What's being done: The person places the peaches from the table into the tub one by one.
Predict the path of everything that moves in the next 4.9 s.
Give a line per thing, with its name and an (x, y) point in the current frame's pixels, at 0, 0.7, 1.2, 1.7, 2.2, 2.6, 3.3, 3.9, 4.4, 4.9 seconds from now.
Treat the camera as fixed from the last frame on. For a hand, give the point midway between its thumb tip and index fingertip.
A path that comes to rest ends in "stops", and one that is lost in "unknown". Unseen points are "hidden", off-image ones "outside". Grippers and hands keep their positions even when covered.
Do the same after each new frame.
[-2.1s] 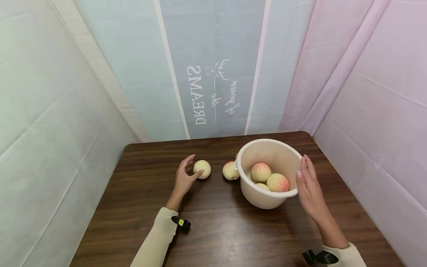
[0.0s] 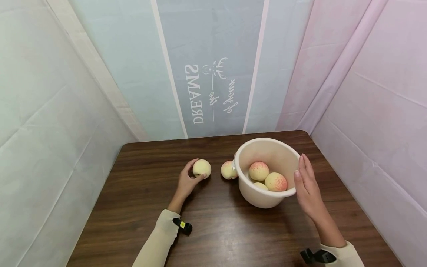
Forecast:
yellow-pink peach: (202, 169) (207, 164) (214, 160) (223, 159) (232, 159) (239, 159) (247, 159) (250, 159) (250, 174) (250, 174)
left hand: (204, 168) (210, 162) (218, 159) (226, 157) (235, 157) (242, 157) (251, 157) (254, 158) (253, 163) (249, 165)

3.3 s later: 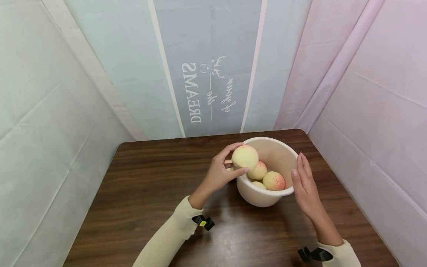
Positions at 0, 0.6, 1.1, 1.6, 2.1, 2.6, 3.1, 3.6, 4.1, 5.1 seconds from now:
yellow-pink peach: (245, 158) (248, 158) (248, 173) stops
left hand: (250, 158) (253, 158) (252, 163) (248, 166) (238, 162) (231, 161) (227, 162) (228, 163) (228, 164) (232, 166)

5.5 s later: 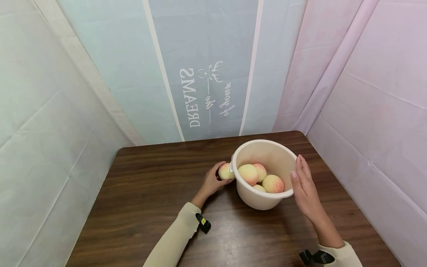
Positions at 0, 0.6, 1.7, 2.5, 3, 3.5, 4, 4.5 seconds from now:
yellow-pink peach: (226, 172) (224, 174) (218, 169) (221, 168) (232, 166) (242, 167) (247, 171) (255, 172)
left hand: (232, 172) (229, 174) (222, 169) (226, 168) (235, 167) (246, 168) (252, 174) (260, 174)
right hand: (300, 167) (300, 171) (301, 177) (302, 177) (301, 174) (301, 174) (301, 178) (301, 179)

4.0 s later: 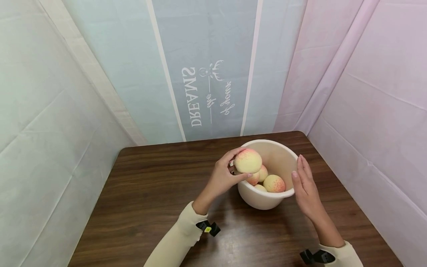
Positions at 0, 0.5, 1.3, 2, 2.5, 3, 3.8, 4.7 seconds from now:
yellow-pink peach: (248, 161) (255, 162) (263, 171) (274, 182) stops
left hand: (252, 162) (260, 163) (266, 158) (253, 149) (236, 145) (230, 150) (236, 158) (240, 159)

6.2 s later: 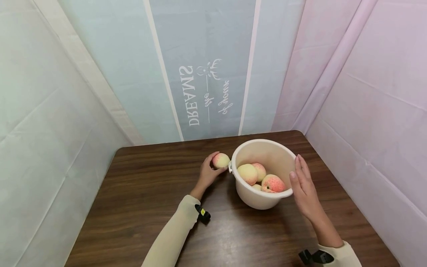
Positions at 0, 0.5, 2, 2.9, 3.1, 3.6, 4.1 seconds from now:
yellow-pink peach: (221, 161) (216, 155) (225, 148) (241, 155) (242, 156) (247, 155) (260, 171)
left hand: (226, 160) (220, 154) (229, 148) (245, 155) (246, 155) (252, 156) (256, 155)

